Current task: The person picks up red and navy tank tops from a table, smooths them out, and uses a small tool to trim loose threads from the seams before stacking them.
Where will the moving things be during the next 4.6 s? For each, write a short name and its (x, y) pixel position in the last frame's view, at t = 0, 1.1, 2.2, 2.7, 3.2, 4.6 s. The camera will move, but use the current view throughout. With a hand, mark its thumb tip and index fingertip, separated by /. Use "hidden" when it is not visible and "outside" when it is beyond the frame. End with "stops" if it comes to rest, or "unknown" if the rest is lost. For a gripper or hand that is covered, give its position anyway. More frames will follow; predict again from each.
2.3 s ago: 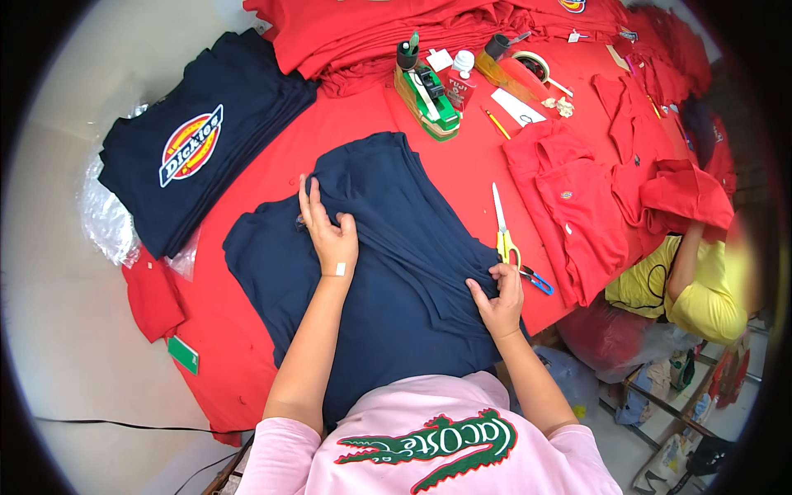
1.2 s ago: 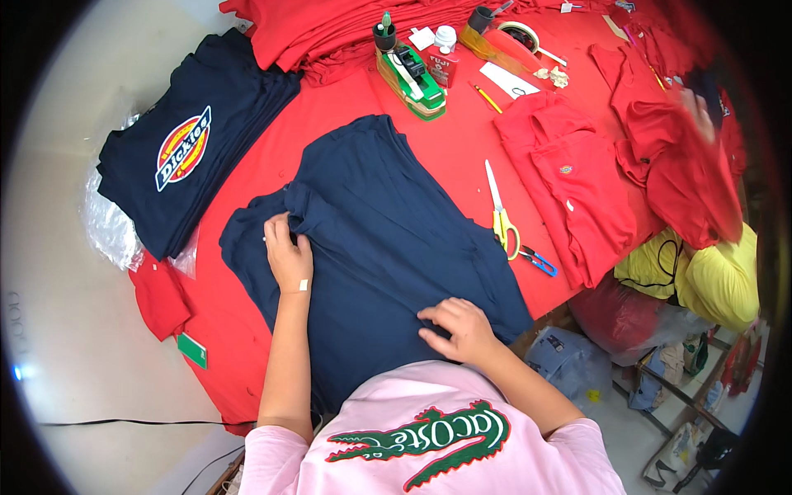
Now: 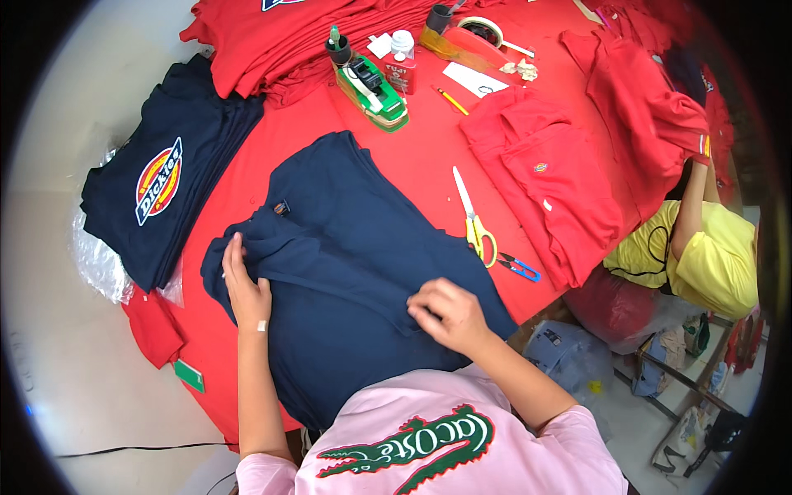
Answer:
navy tank top: (353, 297) (336, 297) (343, 310) (348, 319) (351, 304) (345, 316)
left hand: (259, 271)/(252, 237) (260, 234)/(249, 230) (258, 262)/(270, 253) (361, 247)/(380, 236) (318, 231)/(323, 221) (288, 274)/(286, 269)
right hand: (418, 308)/(421, 300) (409, 322)/(415, 318) (428, 339)/(426, 330) (421, 286)/(426, 273) (440, 311)/(441, 296) (428, 277)/(432, 258)

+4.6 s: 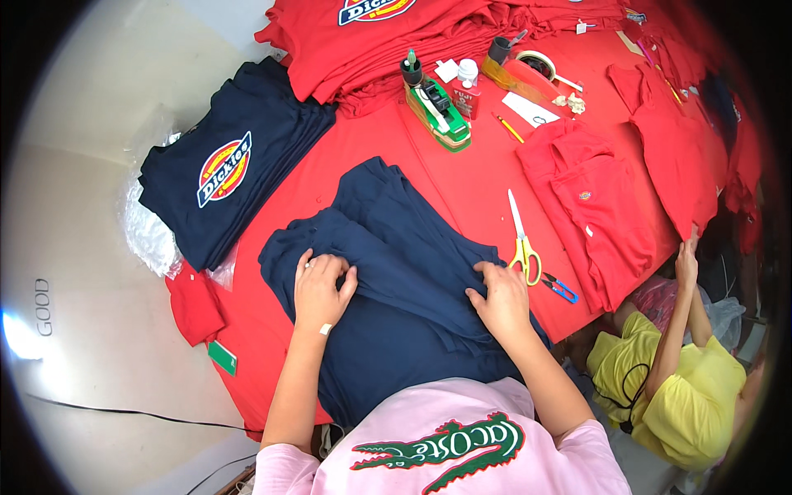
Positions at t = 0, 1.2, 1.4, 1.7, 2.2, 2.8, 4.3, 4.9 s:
navy tank top: (396, 316) (395, 310) (395, 311) (383, 303) (399, 306) (394, 307) (378, 314) (357, 288)
left hand: (347, 270)/(346, 265) (352, 234)/(345, 232) (382, 213)/(392, 200) (323, 216)/(334, 208) (291, 260)/(305, 242) (337, 197)/(342, 187) (367, 304)/(339, 275) (284, 238)/(277, 233)
right hand: (477, 288)/(482, 272) (485, 263)/(491, 251) (465, 294)/(472, 286) (443, 348)/(443, 339) (476, 288)/(477, 277) (472, 327)/(477, 322) (400, 309)/(396, 271) (410, 165)/(395, 147)

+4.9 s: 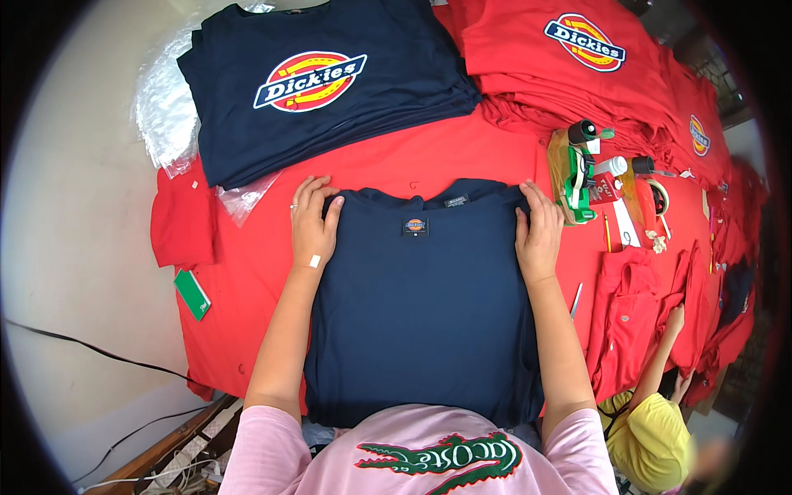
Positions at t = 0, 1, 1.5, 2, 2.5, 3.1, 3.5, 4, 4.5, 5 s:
blue thread snips: (569, 376) (569, 376) (569, 376) (569, 376) (519, 361) (432, 330) (453, 307) (516, 308) (550, 214) (584, 192)
navy tank top: (421, 309) (429, 332) (423, 355) (436, 344) (439, 349) (419, 360) (417, 358) (419, 349) (439, 349) (439, 349)
navy tank top: hidden (428, 237) (428, 237) (428, 237) (428, 237) (428, 237) (428, 237) (428, 237) (452, 246) (434, 236)
left hand: (343, 200)/(335, 188) (318, 275)/(319, 271) (355, 310)/(358, 292) (403, 312)/(403, 289) (429, 308)/(431, 306) (411, 314)/(417, 314) (376, 316)/(386, 319) (325, 303)/(326, 281) (401, 223)/(375, 202) (297, 165)/(302, 168)
right hand: (522, 209)/(524, 185) (542, 283)/(537, 280) (521, 299)/(517, 271) (545, 316)/(551, 293) (567, 373)/(571, 365) (434, 335)/(442, 324) (455, 316)/(466, 307) (513, 316)/(524, 294) (539, 204)/(552, 201) (572, 178)/(566, 178)

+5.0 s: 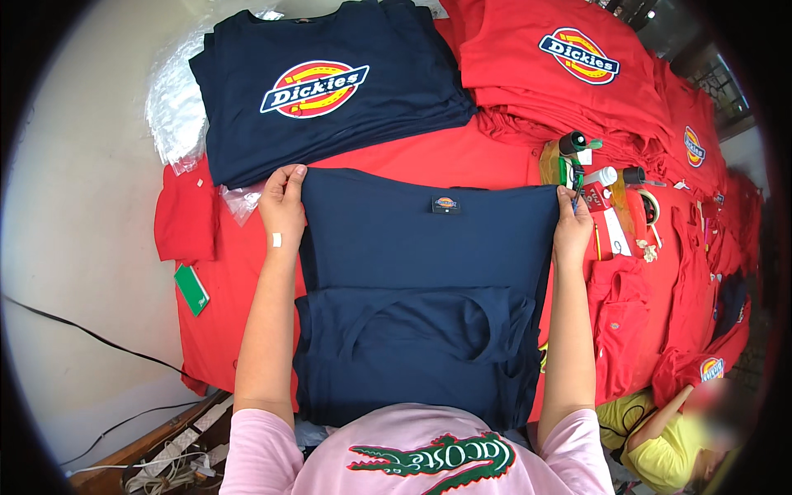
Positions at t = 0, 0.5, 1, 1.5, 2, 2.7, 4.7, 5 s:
blue thread snips: (574, 202) (555, 343) hidden hidden hidden hidden hidden (529, 217)
navy tank top: (427, 241) (424, 307) (420, 314) (420, 314) (420, 314) hidden hidden hidden
navy tank top: hidden (420, 248) (420, 248) (420, 248) (420, 252) (418, 312) (413, 339) (413, 339)
left hand: (300, 168)/(305, 171) (303, 332)/(304, 325) (318, 310)/(332, 296) (371, 287)/(359, 256) (334, 212)/(329, 208) (311, 322)/(309, 317) (320, 286)/(336, 279) (318, 212)/(303, 193)
right hand: (563, 189)/(557, 189) (538, 335)/(534, 326) (551, 338)/(546, 311) (509, 295)/(506, 272) (506, 217)/(515, 207) (531, 327)/(526, 323) (487, 307)/(478, 309) (507, 215)/(521, 209)

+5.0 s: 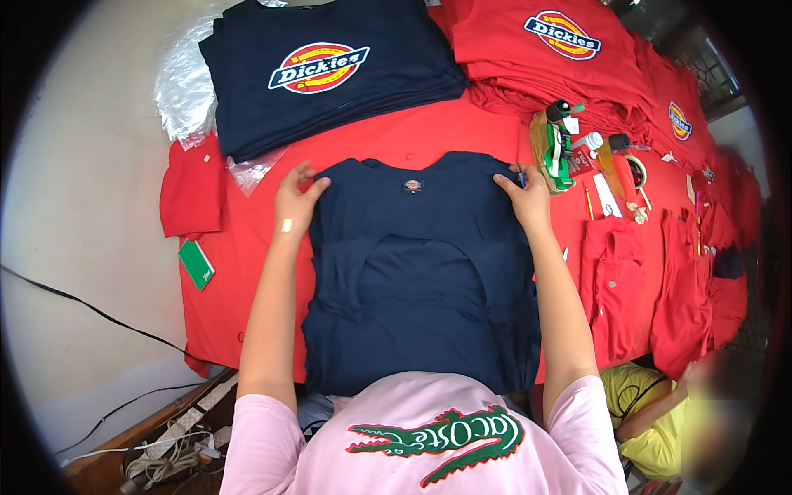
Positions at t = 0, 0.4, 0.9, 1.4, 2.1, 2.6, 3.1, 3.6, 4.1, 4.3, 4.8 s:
blue thread snips: (521, 178) (554, 247) hidden hidden (561, 254) (536, 325) (539, 320) (562, 298) (521, 196) (538, 201) (575, 267)
navy tank top: (418, 210) (422, 244) (418, 280) (420, 277) hidden hidden hidden hidden hidden hidden hidden
navy tank top: hidden (419, 205) (419, 205) (426, 209) (430, 248) (431, 292) (424, 296) (428, 299) (432, 285) stops
navy tank top: hidden hidden hidden hidden (424, 227) (424, 227) (424, 227) (424, 227) (431, 230) (435, 229) (436, 250)
left hand: (322, 181)/(307, 165) (298, 249)/(296, 243) (313, 315)/(318, 309) (361, 211)/(359, 194) (322, 255)/(331, 235) (334, 328)/(348, 322) (337, 331)/(344, 328) (343, 336)/(340, 326) (368, 199)/(357, 187) (358, 191)/(353, 184) (316, 244)/(317, 236)
right hand: (501, 179)/(513, 174) (539, 256)/(541, 249) (531, 292)/(519, 292) (507, 193)/(503, 189) (534, 255)/(539, 247) (519, 324)/(519, 319) (519, 324)/(521, 318) (542, 298)/(536, 296) (503, 198)/(514, 185) (519, 201)/(528, 197) (556, 261)/(559, 258)

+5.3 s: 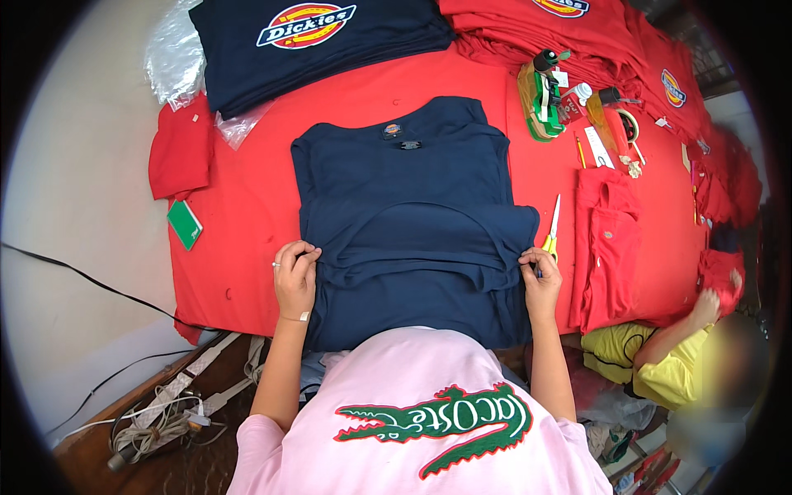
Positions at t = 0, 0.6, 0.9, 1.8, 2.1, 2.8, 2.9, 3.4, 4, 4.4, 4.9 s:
blue thread snips: (537, 269) (491, 207) (456, 234) (523, 171) (541, 153) (548, 152) (560, 177) hidden hidden hidden hidden
navy tank top: (421, 238) (434, 228) (436, 222) (420, 221) (420, 221) (420, 221) (420, 221) hidden hidden hidden hidden
navy tank top: (406, 176) (406, 176) (406, 176) (406, 176) (406, 176) (419, 164) (417, 173) (419, 252) (422, 244) (417, 217) hidden
navy tank top: hidden hidden hidden hidden hidden (417, 94) (417, 94) (417, 94) (417, 94) (393, 111) (383, 89)
left hand: (314, 258)/(316, 253) (421, 224)/(421, 216) (429, 231)/(427, 222) (292, 187)/(322, 205) (282, 143)/(294, 139) (310, 138)/(309, 140) (300, 156)/(300, 158) (310, 276)/(309, 273) (322, 245)/(313, 253) (360, 202)/(367, 188) (443, 216)/(444, 178)
right hand: (524, 264)/(526, 261) (490, 216)/(491, 197) (450, 236)/(454, 228) (480, 212)/(475, 214) (521, 150)/(523, 145) (530, 149)/(530, 152) (537, 176)/(538, 174) (520, 283)/(519, 281) (540, 234)/(533, 237) (466, 137)/(466, 119) (493, 187)/(483, 171)

